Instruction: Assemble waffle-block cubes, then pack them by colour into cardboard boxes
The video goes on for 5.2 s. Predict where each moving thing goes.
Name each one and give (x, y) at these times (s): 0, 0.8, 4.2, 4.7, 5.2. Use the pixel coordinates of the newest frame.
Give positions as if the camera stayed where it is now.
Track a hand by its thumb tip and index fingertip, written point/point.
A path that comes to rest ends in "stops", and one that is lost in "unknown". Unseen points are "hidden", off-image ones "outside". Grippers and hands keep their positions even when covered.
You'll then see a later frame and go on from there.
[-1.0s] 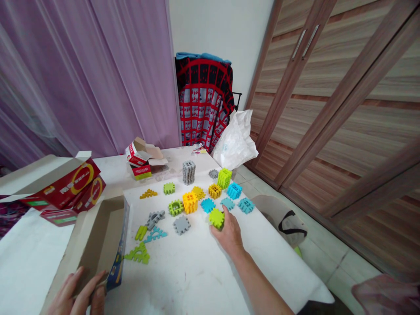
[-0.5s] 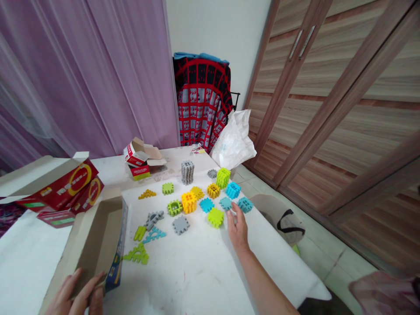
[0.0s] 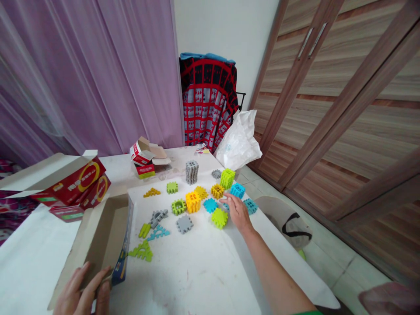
right hand: (230, 198)/(222, 196) (240, 209)/(234, 204) (243, 214)/(250, 201) (249, 212)/(253, 203) (249, 212)/(249, 205)

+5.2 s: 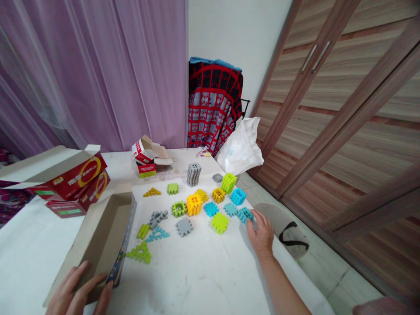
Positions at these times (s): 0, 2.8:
right hand: (249, 218)/(250, 211) (216, 194)/(219, 182)

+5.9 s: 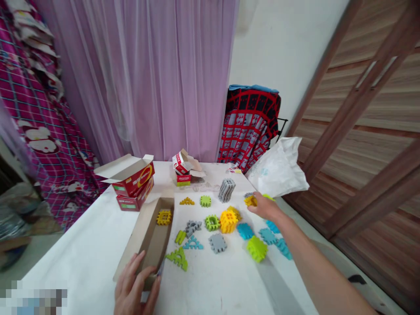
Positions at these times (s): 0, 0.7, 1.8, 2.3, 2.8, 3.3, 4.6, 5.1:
yellow open-centre waffle blocks: (250, 201) (159, 225) (159, 235) stops
yellow flat square waffle blocks: (234, 213) hidden (232, 211) (232, 213) (236, 215) (192, 213) (152, 262) (152, 262)
right hand: (247, 207)/(249, 196) (159, 239)/(157, 215) (236, 225)/(229, 208) (239, 226)/(230, 211) (238, 223)/(234, 212) (194, 225)/(189, 205) (189, 205)/(185, 198) (190, 205)/(188, 200)

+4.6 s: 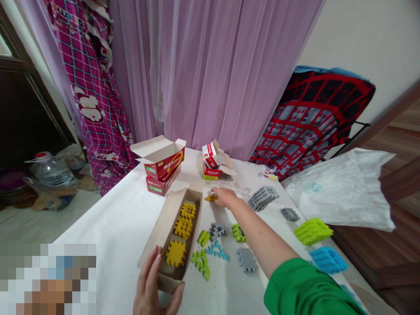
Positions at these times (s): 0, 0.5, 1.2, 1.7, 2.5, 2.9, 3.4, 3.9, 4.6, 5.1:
yellow triangular waffle blocks: (211, 198) (214, 197) (178, 246) (177, 250) stops
bright yellow waffle block bunch: (267, 232) (267, 232) (267, 232) (267, 232) (267, 232) (267, 232) (265, 233) (264, 229) (192, 204) (193, 203)
left hand: (172, 277)/(160, 255) (172, 277)/(160, 254) (173, 277)/(159, 253) (172, 278)/(159, 254) (173, 278)/(159, 253) (176, 275)/(159, 250) (179, 275)/(160, 244) (175, 275)/(161, 250) unknown
right hand: (216, 202)/(212, 193) (218, 203)/(215, 196) (184, 246)/(176, 241) (196, 216)/(187, 211) (188, 236)/(185, 233) (256, 197)/(251, 197) (274, 251)/(255, 219) (272, 242)/(254, 213) (197, 207)/(184, 201) (200, 210)/(185, 199)

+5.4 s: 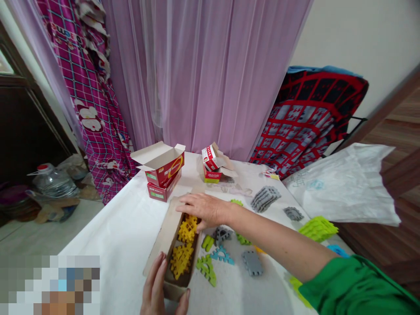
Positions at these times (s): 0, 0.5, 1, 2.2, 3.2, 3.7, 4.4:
bright yellow waffle block bunch: (265, 241) (265, 241) (262, 238) (196, 224) (188, 233) stops
bright yellow waffle block bunch: (262, 247) (262, 247) (262, 247) (262, 247) (262, 247) (263, 242) (194, 204)
right hand: (197, 228)/(177, 211) (253, 221)/(245, 219) (266, 251)/(253, 226) (193, 242)/(194, 216) (268, 238)/(253, 224) (270, 251)/(257, 230) (195, 212)/(195, 195)

